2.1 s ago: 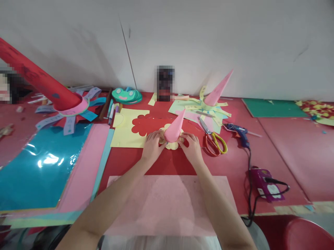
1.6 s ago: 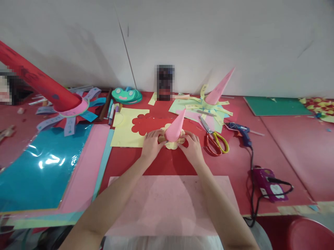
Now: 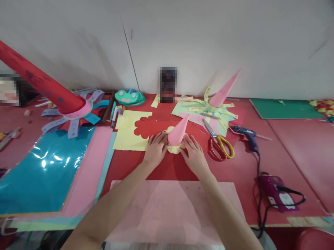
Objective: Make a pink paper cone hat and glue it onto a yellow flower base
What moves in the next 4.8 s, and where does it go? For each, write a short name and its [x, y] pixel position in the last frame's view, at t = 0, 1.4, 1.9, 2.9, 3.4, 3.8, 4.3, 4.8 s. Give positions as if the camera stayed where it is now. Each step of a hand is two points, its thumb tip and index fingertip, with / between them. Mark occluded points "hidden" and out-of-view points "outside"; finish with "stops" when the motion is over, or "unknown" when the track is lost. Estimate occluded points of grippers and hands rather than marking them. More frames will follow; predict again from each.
right hand: [181, 148]/[181, 137] [182, 146]/[184, 134] [183, 146]/[183, 136] [179, 145]/[184, 133] [173, 140]/[180, 127] [173, 142]/[181, 129] [177, 143]/[182, 129] [181, 144]/[182, 132]

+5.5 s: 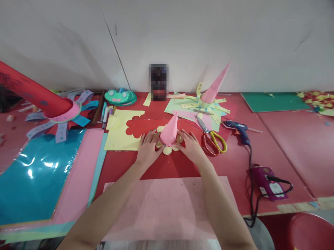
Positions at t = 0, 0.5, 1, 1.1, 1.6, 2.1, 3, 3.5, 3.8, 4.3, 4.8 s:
yellow paper flower base: [168, 144] [169, 148] [169, 148] [169, 148] [170, 148] [169, 148] [166, 145] [165, 139] [166, 138] stops
right hand: [174, 143]/[175, 131] [176, 145]/[176, 131] [176, 144]/[175, 133] [176, 143]/[175, 133] [183, 138]/[177, 132] [179, 140]/[173, 134] [177, 149]/[179, 135] [170, 146]/[171, 130] [176, 144]/[171, 133] [167, 153]/[163, 143] [169, 154]/[164, 144]

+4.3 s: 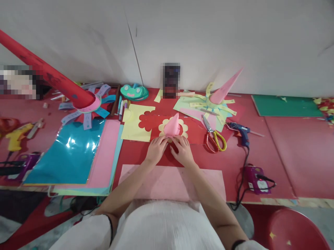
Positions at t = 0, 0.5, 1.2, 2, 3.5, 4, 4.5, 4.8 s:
left hand: [166, 143]/[169, 138] [168, 142]/[169, 140] [161, 143]/[167, 141] [161, 143]/[165, 143] [165, 139]/[170, 138] [169, 139]/[170, 139] [163, 133]/[163, 124] [167, 135]/[165, 125]
right hand: [172, 145]/[170, 137] [174, 146]/[170, 138] [175, 144]/[170, 138] [175, 144]/[170, 138] [176, 144]/[171, 137] [178, 144]/[172, 138] stops

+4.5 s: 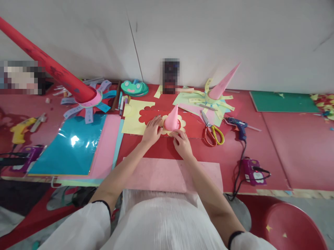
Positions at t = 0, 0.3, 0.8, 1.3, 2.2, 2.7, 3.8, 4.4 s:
left hand: [162, 127]/[162, 119] [166, 130]/[165, 120] [166, 129]/[165, 120] [167, 131]/[164, 121] [167, 132]/[165, 120] [167, 132]/[165, 120] [169, 133]/[164, 120] [166, 131]/[164, 121]
right hand: [177, 138]/[170, 134] [178, 137]/[171, 133] [186, 126]/[188, 120] [182, 122]/[183, 119] [181, 126]/[181, 121] [180, 126]/[180, 121] [178, 130]/[179, 124] [178, 130]/[180, 125]

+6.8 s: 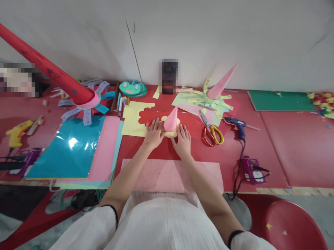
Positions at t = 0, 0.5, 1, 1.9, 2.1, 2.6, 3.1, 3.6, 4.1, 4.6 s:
right hand: [171, 136]/[177, 125] [178, 132]/[179, 123] [177, 128]/[177, 122] [177, 129]/[177, 122] [177, 129]/[177, 122] [176, 129]/[177, 121] [175, 130]/[176, 121] [181, 129]/[180, 120] [177, 125]/[173, 117] [177, 125]/[173, 117]

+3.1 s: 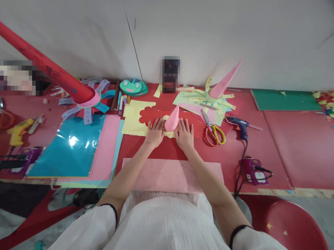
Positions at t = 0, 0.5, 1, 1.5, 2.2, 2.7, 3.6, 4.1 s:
right hand: [176, 130]/[177, 120] [182, 128]/[181, 119] [178, 124]/[174, 117] [178, 125]/[174, 117] [178, 125]/[174, 116] [178, 125]/[174, 116] [181, 121]/[178, 114] [180, 119]/[179, 119]

